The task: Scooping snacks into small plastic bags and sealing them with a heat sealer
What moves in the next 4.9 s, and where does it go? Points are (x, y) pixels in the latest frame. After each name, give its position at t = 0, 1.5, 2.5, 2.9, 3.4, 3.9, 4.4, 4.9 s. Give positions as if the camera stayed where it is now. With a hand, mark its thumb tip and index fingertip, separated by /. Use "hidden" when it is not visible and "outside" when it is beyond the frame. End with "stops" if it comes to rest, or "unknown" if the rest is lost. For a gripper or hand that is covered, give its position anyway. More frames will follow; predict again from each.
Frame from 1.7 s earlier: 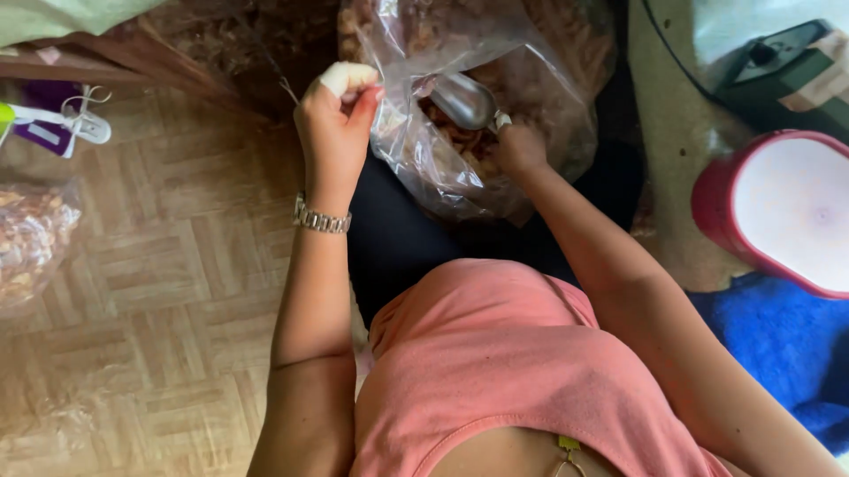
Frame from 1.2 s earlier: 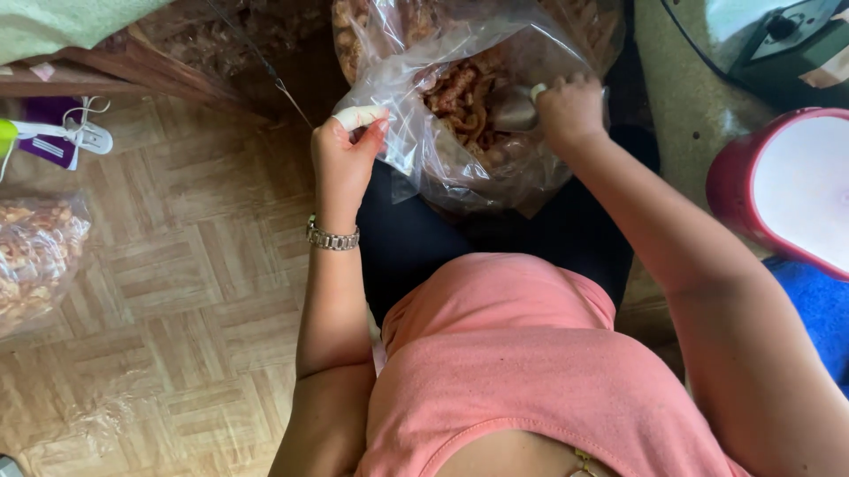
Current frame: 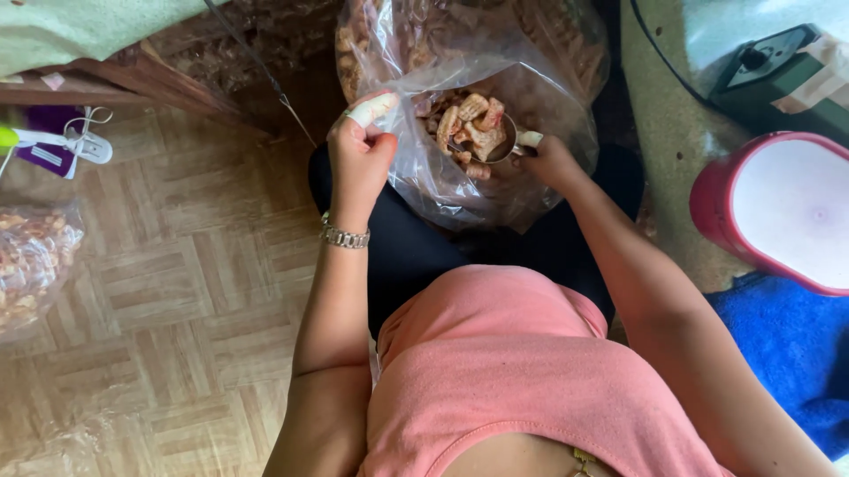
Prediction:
metal scoop: (486, 135) (519, 124) (503, 116) (473, 122) stops
small clear plastic snack bag: (406, 130) (483, 137) (452, 122) (454, 123) (574, 130) (798, 153) (817, 139) outside
left hand: (391, 138)/(397, 113) (481, 135)/(487, 101) (450, 133)/(453, 103) (451, 106)/(454, 99) (585, 96)/(630, 72) (760, 193)/(812, 76) (754, 196)/(814, 134) outside
right hand: (516, 164)/(511, 148) (559, 140)/(585, 131) (533, 151)/(547, 144) (490, 151)/(492, 111) (611, 147)/(622, 98) outside outside outside

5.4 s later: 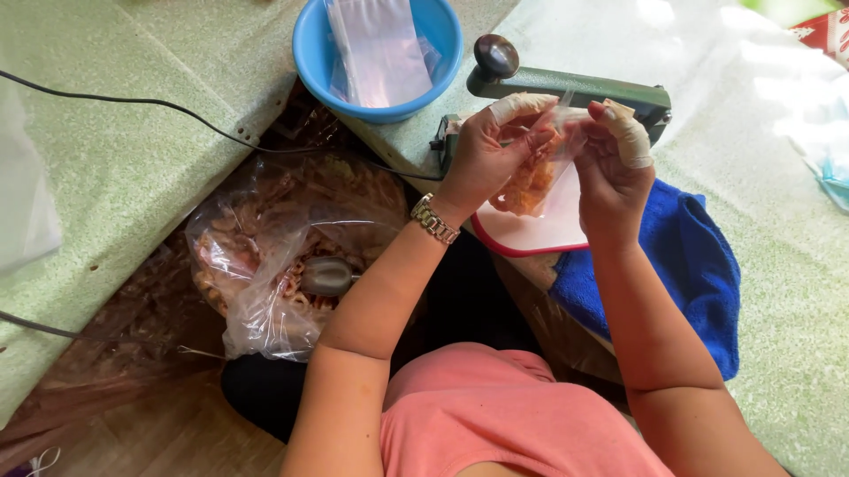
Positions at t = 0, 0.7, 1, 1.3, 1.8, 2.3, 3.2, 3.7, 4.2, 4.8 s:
small clear plastic snack bag: (535, 170) (512, 149) (466, 168) (472, 168) (547, 174) (545, 170) (552, 179) (553, 175) (541, 175) (542, 171)
green heat sealer with black-knobbed lever: (564, 119) (564, 119) (564, 119) (564, 119) (559, 116) (561, 120) (573, 138) (581, 144) (559, 123) (533, 112)
left hand: (555, 136)/(551, 102) (480, 120)/(466, 87) (401, 137)/(386, 112) (404, 136)/(395, 109) (504, 111)/(506, 97) (498, 87)/(522, 76) (566, 9)/(533, 54) (562, 9)/(532, 50) (521, 66)/(503, 32) (512, 210)/(519, 166)
right hand: (573, 142)/(602, 103) (571, 130)/(591, 101) (466, 84)/(447, 82) (466, 79)/(440, 84) (569, 84)/(548, 85) (572, 80)/(551, 73) (565, 81)/(577, 94) (567, 75)/(580, 89) (553, 76)/(547, 61) (548, 67)/(550, 54)

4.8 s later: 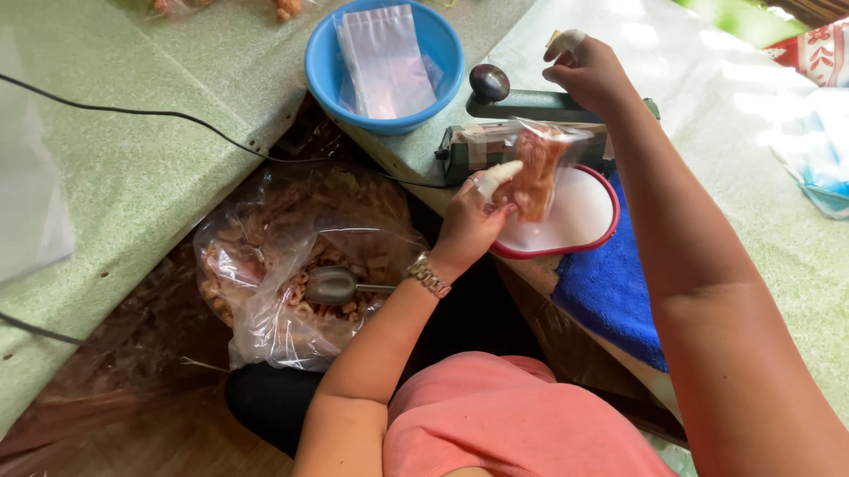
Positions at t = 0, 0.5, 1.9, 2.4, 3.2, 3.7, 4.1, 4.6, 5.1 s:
metal scoop: (333, 285) (333, 285) (333, 285) (347, 272) (354, 282) (349, 307) (345, 312) (339, 308) (343, 285)
small clear plastic snack bag: (537, 172) (503, 313) hidden hidden hidden hidden hidden hidden hidden
small clear plastic snack bag: hidden (372, 68) (244, 287) (225, 377) (217, 382) (216, 374) (216, 379) (210, 384) (232, 349)
left hand: (510, 210)/(515, 167) (458, 299)/(489, 286) (233, 288)/(221, 279) (227, 391)/(206, 381) (218, 399)/(204, 385) (228, 394)/(207, 379) (216, 408)/(195, 382) (211, 409)/(192, 384) (233, 354)/(217, 325)
right hand: (545, 73)/(547, 61) (553, 78)/(555, 70) (374, 277)/(368, 269) (371, 263)/(373, 260) (375, 283)/(378, 279) (376, 298)/(381, 293) (367, 321)/(361, 309) (358, 321)/(364, 312) (375, 301)/(369, 287)

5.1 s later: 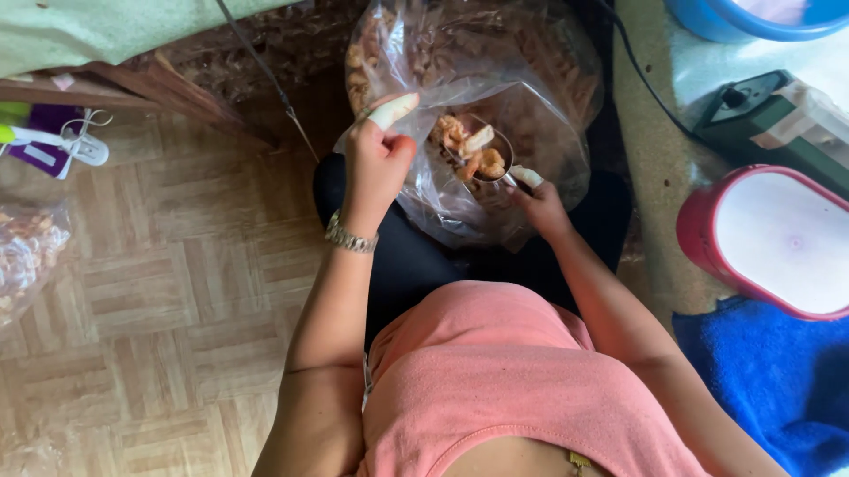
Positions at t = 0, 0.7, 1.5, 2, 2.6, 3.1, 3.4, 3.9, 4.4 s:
metal scoop: (483, 151) (535, 152) (520, 151) (517, 142) (510, 135) (525, 133) (536, 132) stops
small clear plastic snack bag: (418, 135) (484, 158) (487, 166) (494, 164) (460, 133) (496, 135) (601, 154) outside outside
left hand: (406, 140)/(418, 100) (481, 153)/(493, 121) (484, 162)/(491, 135) (494, 157)/(496, 143) (451, 147)/(455, 113) (488, 145)/(499, 110) (587, 103)/(611, 42) (794, 241)/outside outside
right hand: (506, 189)/(508, 172) (569, 192)/(576, 169) (550, 164)/(571, 156) (559, 145)/(558, 153) (539, 159)/(557, 151) (509, 167)/(506, 126) (623, 151)/(638, 97) outside outside

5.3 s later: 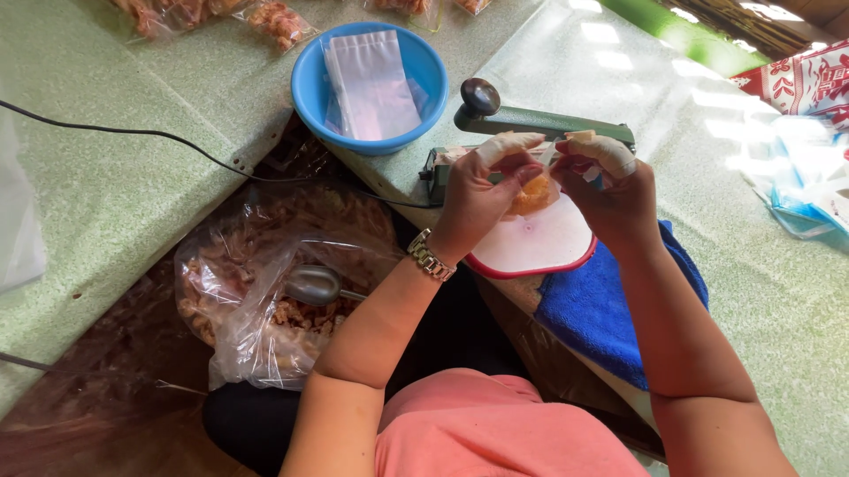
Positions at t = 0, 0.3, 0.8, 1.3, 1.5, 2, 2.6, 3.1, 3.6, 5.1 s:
small clear plastic snack bag: (533, 186) (488, 194) (483, 196) (541, 207) (544, 202) (541, 205) (545, 208) (544, 206) (540, 213) hidden
green heat sealer with black-knobbed lever: (541, 136) (541, 136) (541, 136) (537, 157) (538, 162) (544, 163) (557, 173) (559, 174) (520, 147) (520, 147)
left hand: (539, 164)/(537, 135) (435, 164)/(417, 139) (422, 170)/(417, 144) (492, 154)/(496, 138) (488, 139)/(511, 122) (529, 80)/(504, 94) (536, 66)/(515, 89) (533, 62)/(515, 89) (524, 197)/(503, 179) (388, 153)/(390, 153)
right hand: (552, 169)/(562, 144) (504, 144)/(500, 135) (476, 111)/(463, 118) (555, 129)/(536, 129) (546, 131)/(535, 136) (547, 121)/(538, 118) (547, 124)/(540, 122) (548, 123)/(540, 116) (555, 113)/(547, 101) (590, 92)/(579, 81)

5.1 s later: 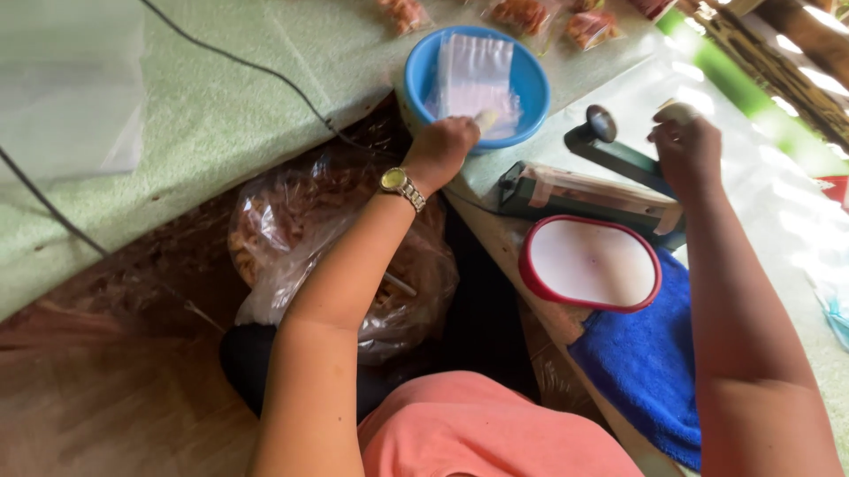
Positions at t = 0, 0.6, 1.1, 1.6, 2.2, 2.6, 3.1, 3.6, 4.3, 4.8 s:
metal scoop: (393, 281) (341, 265) (369, 266) (358, 273) (359, 305) (356, 312) (343, 299) (367, 259) (366, 265) (360, 269)
small clear plastic snack bag: (474, 82) (260, 277) (263, 324) (250, 324) (253, 321) (247, 321) (237, 322) (318, 279) (353, 285) (359, 288)
left hand: (467, 137)/(469, 137) (245, 276)/(238, 267) (243, 328)/(236, 315) (214, 334)/(217, 319) (231, 335)/(221, 318) (228, 340)/(219, 320) (216, 346)/(209, 317) (310, 285)/(309, 260) (346, 279)/(344, 257) (346, 282)/(347, 265)
right hand: (665, 134)/(657, 123) (382, 290)/(388, 281) (399, 256)/(400, 259) (388, 272)/(389, 271) (380, 300)/(387, 296) (372, 322)/(373, 316) (371, 321)/(363, 311) (398, 291)/(394, 273) (407, 279)/(411, 259) (389, 267)/(402, 255)

